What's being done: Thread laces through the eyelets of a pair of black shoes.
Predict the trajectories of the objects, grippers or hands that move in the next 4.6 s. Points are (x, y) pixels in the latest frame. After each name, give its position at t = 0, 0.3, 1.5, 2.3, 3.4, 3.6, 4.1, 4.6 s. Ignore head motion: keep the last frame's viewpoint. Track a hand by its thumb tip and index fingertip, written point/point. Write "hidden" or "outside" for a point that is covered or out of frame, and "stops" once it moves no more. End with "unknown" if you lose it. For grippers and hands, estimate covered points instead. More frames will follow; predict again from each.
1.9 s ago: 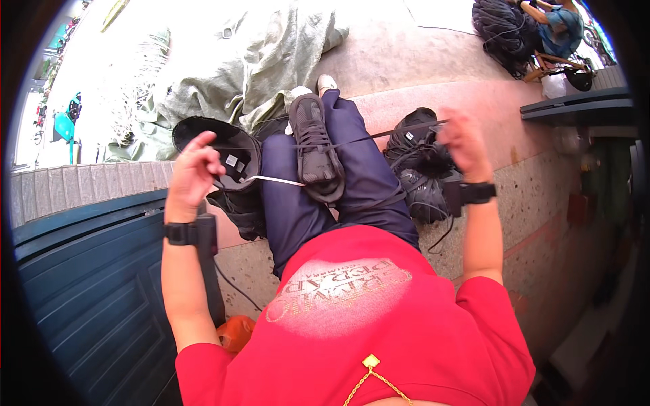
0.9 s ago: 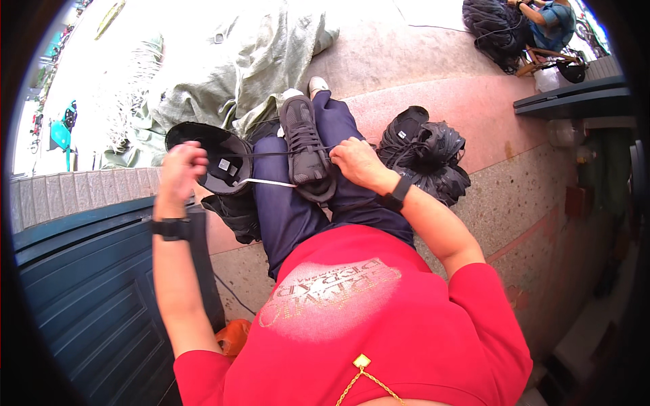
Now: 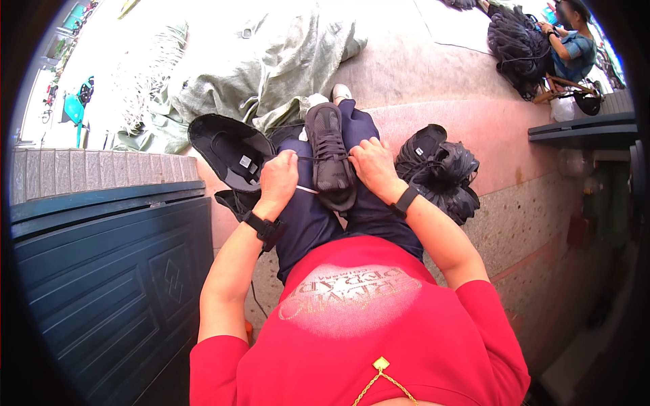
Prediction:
black shoe upper: (330, 154) (330, 155) (334, 162) (335, 169) (329, 149) (329, 149) (333, 162) (333, 162)
black shoelace: (330, 155) (331, 155) (347, 155) (352, 144) (330, 155) (328, 155) (329, 157) (352, 165)
left hand: (298, 159)/(296, 157) (309, 164)/(307, 164) (352, 137)/(353, 126) (358, 130)/(347, 111) (295, 166)/(293, 165) (296, 165)/(292, 164) (292, 154)/(289, 149) (352, 164)/(356, 156)
right hand: (352, 159)/(357, 158) (354, 159)/(358, 156) (353, 167)/(354, 160) (375, 126)/(374, 128) (326, 176)/(328, 170) (325, 171)/(327, 165) (418, 64)/(441, 96) (567, 11)/(561, 23)

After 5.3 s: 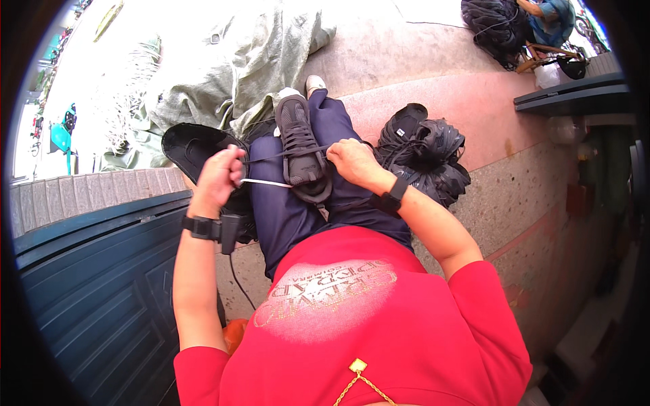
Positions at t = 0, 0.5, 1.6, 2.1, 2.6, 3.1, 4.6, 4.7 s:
left hand: (233, 146)/(241, 154) (274, 169)/(276, 166) (287, 166)/(282, 161) (295, 149)/(289, 146) (299, 145)/(291, 143) (311, 143)/(300, 141) (277, 164)/(278, 160) (268, 163)/(269, 158)
right hand: (331, 155)/(332, 155) (323, 157)/(325, 155) (325, 158)/(332, 154) (328, 157)/(325, 152) (325, 158)/(324, 156) (333, 105)/(334, 103) (298, 170)/(301, 166) (299, 165)/(304, 167)

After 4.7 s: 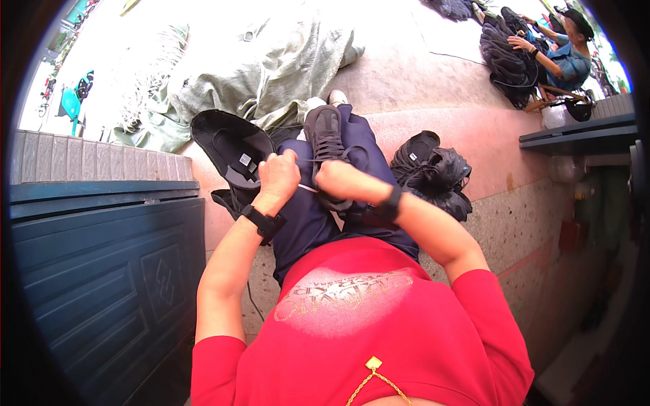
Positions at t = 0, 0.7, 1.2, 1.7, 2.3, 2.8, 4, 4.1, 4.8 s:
black shoelace: (327, 153) (345, 150) (334, 162) (329, 162) (329, 161) (331, 160) (332, 149) (332, 147) (324, 155)
left hand: (294, 166)/(294, 162) (323, 135)/(328, 138) (277, 145)/(278, 152) (306, 172)/(308, 173) (302, 175)/(300, 175) (310, 175)/(305, 173) (325, 123)/(327, 122) (323, 123)/(325, 121) (211, 155)/(201, 147)
right hand: (326, 172)/(330, 174) (456, 58)/(441, 63) (360, 170)/(359, 171) (348, 171)/(347, 169) (348, 173)/(357, 170) (352, 170)/(357, 169) (333, 118)/(332, 118) (332, 115)/(330, 116) (345, 157)/(345, 151)

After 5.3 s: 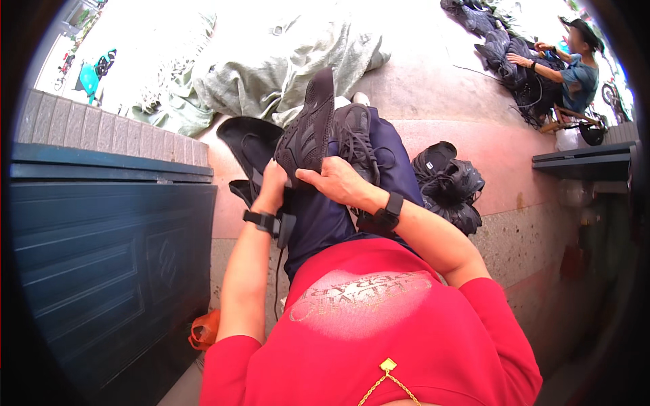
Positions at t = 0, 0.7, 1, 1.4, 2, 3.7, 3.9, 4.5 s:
black shoe upper: (308, 132) (354, 152) (352, 154) (354, 146) stops
black shoelace: hidden hidden hidden hidden hidden (417, 160) (421, 166) (353, 151)
left hand: (285, 155)/(295, 151) (344, 199)/(344, 178) (341, 215)/(348, 197) (341, 203)/(350, 193) (331, 170)/(323, 165) (312, 177)/(317, 179) (326, 157)/(326, 161) (351, 149)/(348, 156)
right hand: (300, 172)/(320, 183) (389, 162)/(378, 168) (378, 176)/(354, 193) (370, 167)/(377, 159) (360, 168)/(369, 152) (502, 146)/(501, 147) (513, 151)/(514, 148) (361, 154)/(359, 155)

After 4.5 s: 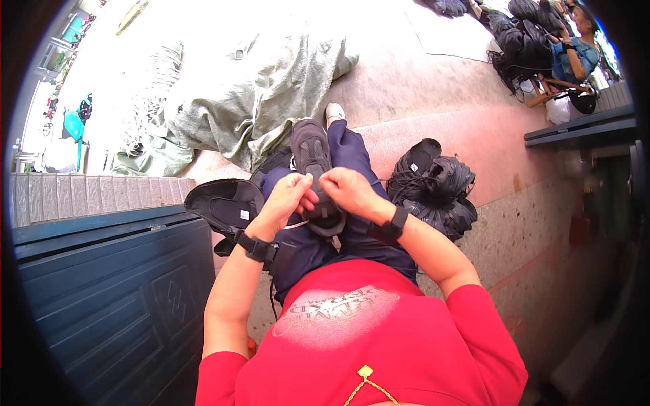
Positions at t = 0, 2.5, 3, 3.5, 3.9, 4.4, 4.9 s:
black shoelace: (316, 181) (362, 179) (314, 165) (318, 161) (315, 163) (321, 163) (313, 166)
left hand: (312, 180)/(312, 186) (45, 294)/(40, 286) (288, 171)/(289, 169) (318, 163)/(320, 166) (304, 162)/(305, 159) (323, 174)/(314, 171) (303, 190)/(302, 193)
right hand: (323, 183)/(323, 183) (611, 184)/(612, 165) (342, 181)/(337, 179) (331, 166)/(330, 165) (329, 166)/(329, 165) (329, 172)/(329, 168) (308, 208)/(306, 200)

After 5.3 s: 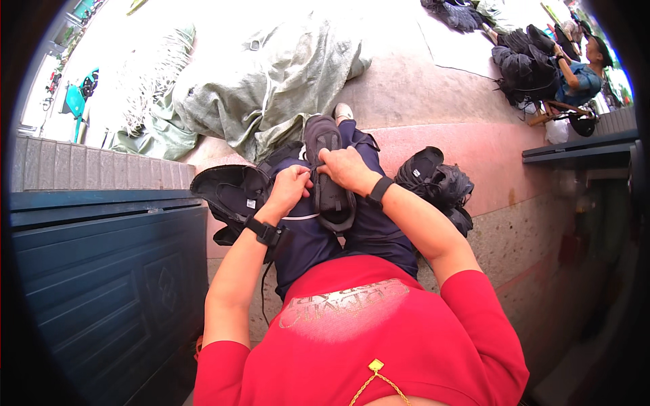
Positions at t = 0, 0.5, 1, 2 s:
left hand: (309, 173)/(310, 170) (312, 156)/(309, 155) (322, 169)/(314, 159) (324, 188)/(327, 175)
right hand: (321, 170)/(327, 160) (326, 152)/(332, 151) (329, 161)/(330, 168) (346, 200)/(351, 196)

